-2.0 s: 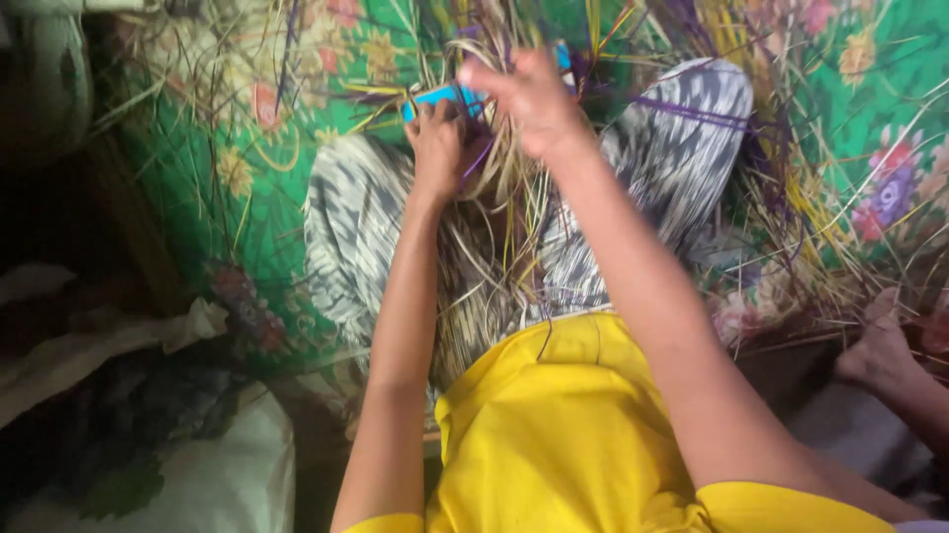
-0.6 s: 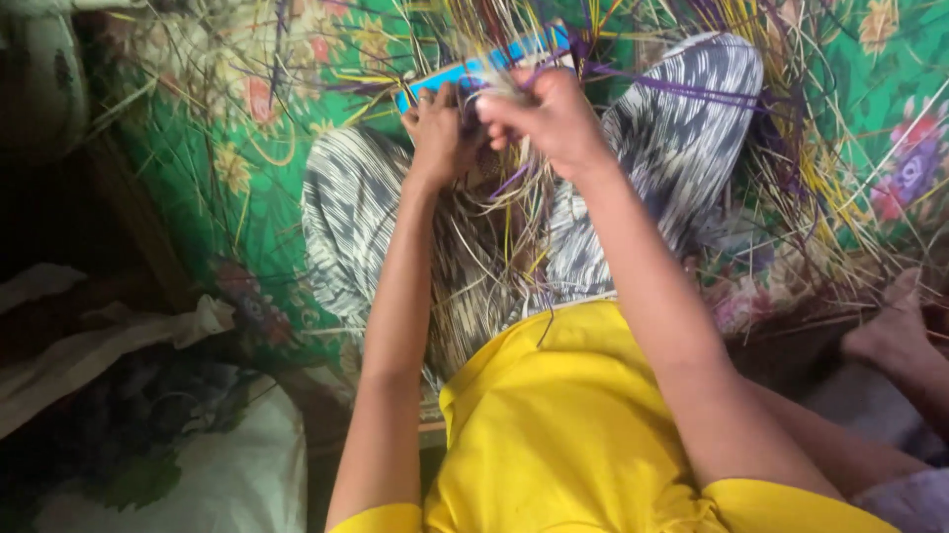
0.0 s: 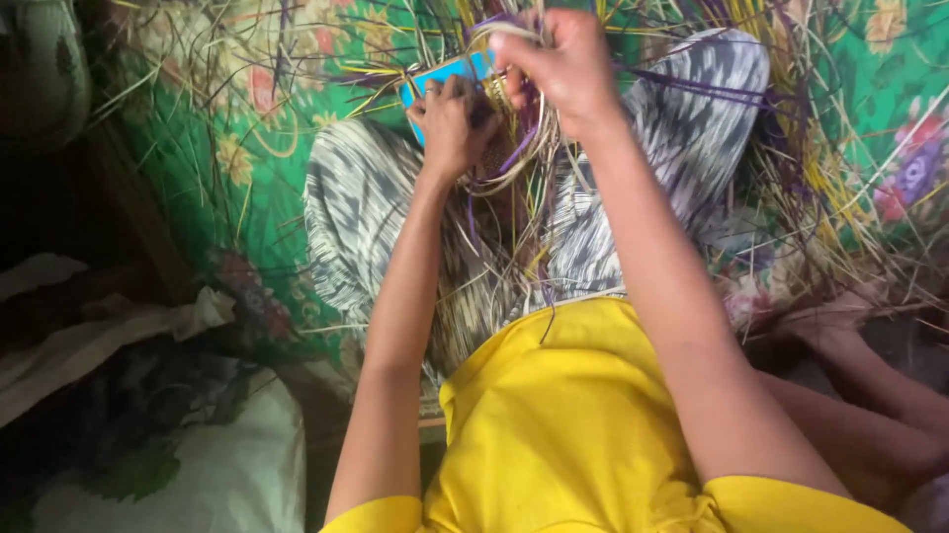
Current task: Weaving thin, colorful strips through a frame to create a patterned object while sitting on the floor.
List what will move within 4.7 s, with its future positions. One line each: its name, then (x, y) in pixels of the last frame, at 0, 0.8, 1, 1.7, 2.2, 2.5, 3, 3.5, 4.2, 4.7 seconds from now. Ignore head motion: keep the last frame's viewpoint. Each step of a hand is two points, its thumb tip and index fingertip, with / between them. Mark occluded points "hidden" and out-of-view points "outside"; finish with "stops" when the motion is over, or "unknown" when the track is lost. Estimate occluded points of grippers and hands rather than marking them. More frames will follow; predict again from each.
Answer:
left hand: (494, 124)/(484, 109) (487, 126)/(480, 99) (500, 123)/(486, 110) (505, 115)/(495, 99) (494, 123)/(489, 98) (510, 120)/(497, 96) (501, 123)/(486, 98) (500, 124)/(485, 101) (504, 101)/(482, 109) (503, 111)/(492, 95)
right hand: (497, 56)/(503, 47) (518, 125)/(523, 129) (474, 53)/(475, 40) (518, 134)/(534, 138) (517, 145)/(535, 154) (529, 137)/(551, 147) (501, 77)/(508, 84) (499, 98)/(513, 96) (517, 102)/(517, 96) (514, 140)/(524, 138)

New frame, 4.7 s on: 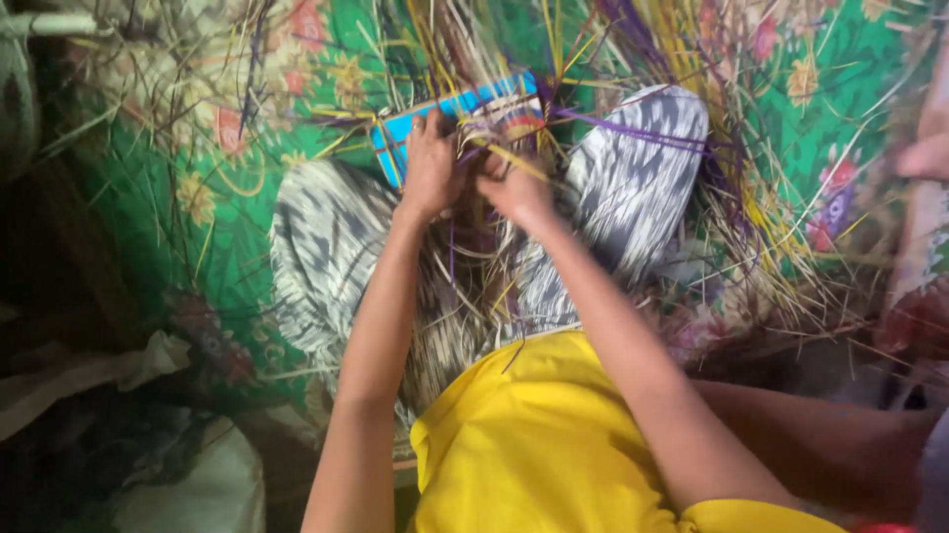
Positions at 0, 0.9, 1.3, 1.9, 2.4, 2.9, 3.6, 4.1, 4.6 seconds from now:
right hand: (485, 179)/(494, 177) (475, 139)/(477, 128) (489, 174)/(504, 178) (484, 91)/(487, 91) (499, 140)/(497, 130) (500, 188)/(499, 182) (497, 121)/(505, 121) (511, 155)/(518, 146) (511, 171)/(514, 178)

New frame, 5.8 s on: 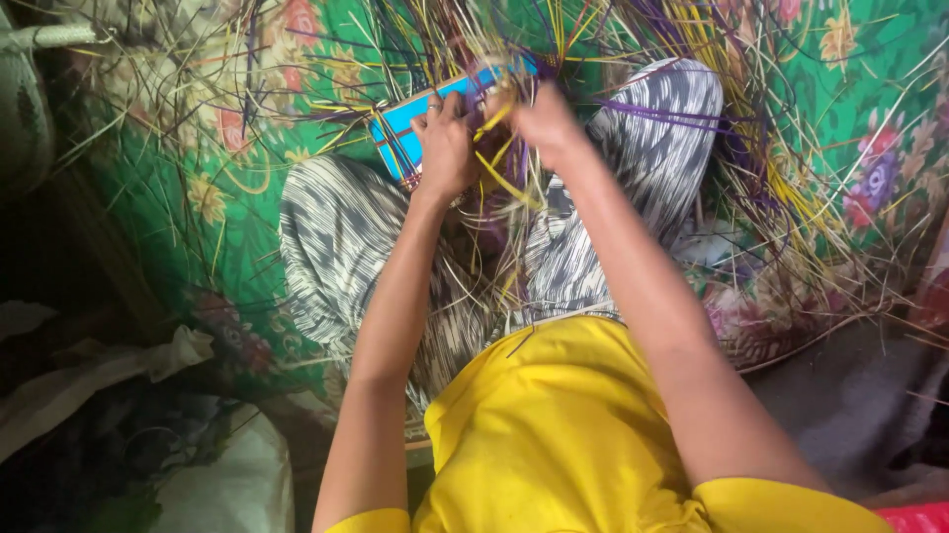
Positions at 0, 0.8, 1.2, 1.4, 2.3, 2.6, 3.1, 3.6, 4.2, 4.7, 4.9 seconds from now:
left hand: (491, 137)/(479, 125) (485, 143)/(479, 118) (486, 138)/(477, 126) (485, 142)/(475, 122) (475, 144)/(481, 124) (484, 147)/(482, 125) (488, 145)/(478, 115) (483, 135)/(493, 105) (497, 139)/(487, 115) (489, 142)/(494, 116) (491, 144)/(495, 119)
right hand: (497, 107)/(506, 108) (524, 128)/(538, 109) (494, 121)/(499, 114) (503, 133)/(508, 117) (508, 160)/(525, 167) (499, 111)/(532, 108) (509, 120)/(510, 102) (521, 153)/(528, 147) (511, 119)/(517, 107) (514, 156)/(521, 153) (524, 127)/(527, 116)

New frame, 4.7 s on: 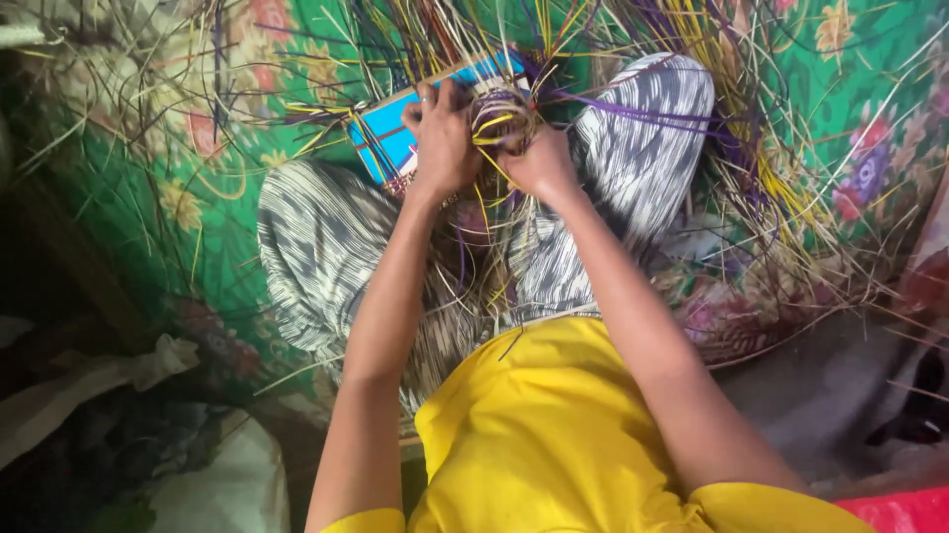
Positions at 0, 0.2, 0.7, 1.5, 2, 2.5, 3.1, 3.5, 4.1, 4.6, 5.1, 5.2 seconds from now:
blue frame with colorful woven strips: (446, 130) (446, 131) (447, 133) (448, 137) (449, 131) (449, 134) (456, 123) (460, 129) (459, 127) (452, 131) (461, 120) (462, 116)
left hand: (474, 138)/(479, 111) (477, 140)/(479, 115) (486, 131)/(465, 100) (401, 41)/(388, 20) (377, 30)/(371, 21) (371, 32)/(353, 36) (475, 115)/(479, 90) (487, 109)/(481, 88) (486, 41)/(460, 47) (476, 93)/(471, 71) (497, 110)/(490, 106) (490, 108)/(491, 100)
right hand: (500, 152)/(507, 149) (510, 122)/(512, 111) (495, 113)/(503, 107) (558, 266)/(483, 234) (481, 289)/(465, 276) (514, 323)/(469, 257) (502, 168)/(494, 175) (510, 130)/(495, 165) (497, 172)/(495, 181) (533, 181)/(525, 161) (484, 81)/(499, 54) (472, 64)/(484, 26)

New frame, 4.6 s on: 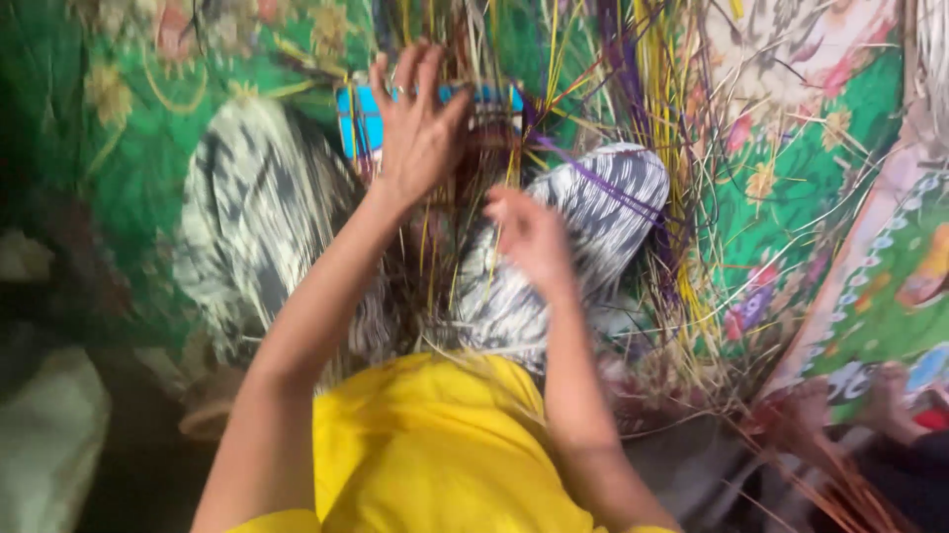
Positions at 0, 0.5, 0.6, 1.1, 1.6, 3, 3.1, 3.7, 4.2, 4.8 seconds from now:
blue frame with colorful woven strips: (430, 136) (436, 130) (438, 127) (431, 123) stops
left hand: (468, 111)/(472, 90) (476, 135)/(471, 129) (471, 130)/(474, 124) (467, 126)/(460, 106) (462, 123)/(471, 118) (472, 120)/(471, 119) (461, 123)/(461, 117) (465, 126)/(464, 121) stops
right hand: (495, 210)/(492, 190) (473, 104)/(494, 87) (466, 85)/(489, 57) (510, 63)/(508, 55) (476, 130)/(477, 111) (500, 167)/(488, 120) (497, 159)/(480, 117) (483, 108)/(493, 88) (475, 79)/(488, 77) (483, 82)/(495, 70)

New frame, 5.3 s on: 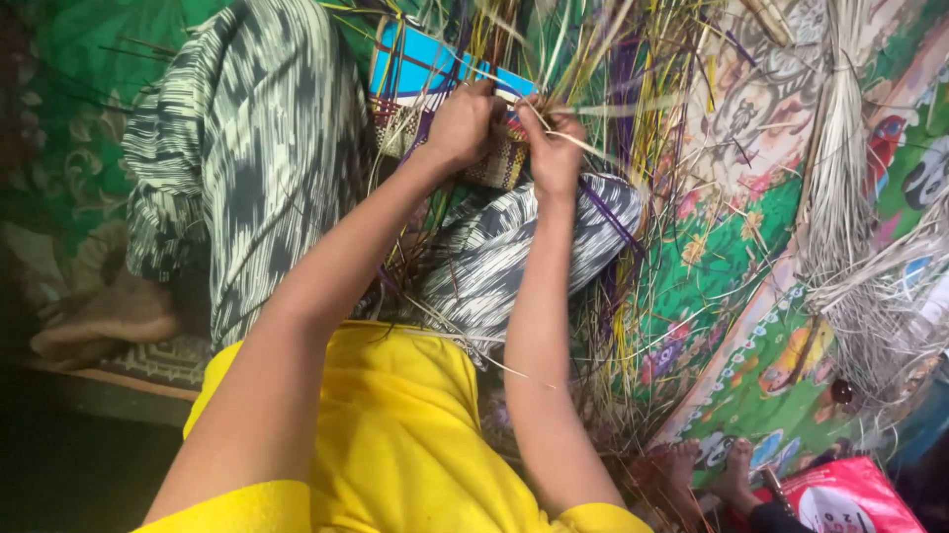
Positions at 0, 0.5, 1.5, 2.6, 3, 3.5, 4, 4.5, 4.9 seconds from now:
left hand: (494, 122)/(491, 121) (498, 133)/(492, 125) (507, 138)/(497, 121) (499, 134)/(500, 131) (494, 136)/(503, 121) (502, 152)/(513, 142) (497, 139)/(505, 130) (515, 135)/(507, 132) (501, 145)/(512, 138)
right hand: (519, 110)/(525, 98) (507, 138)/(506, 136) (524, 125)/(530, 112) (548, 110)/(575, 70) (522, 142)/(537, 134) (526, 138)/(530, 128) (540, 130)/(538, 132) (533, 119)/(537, 128) (541, 141)/(545, 132)

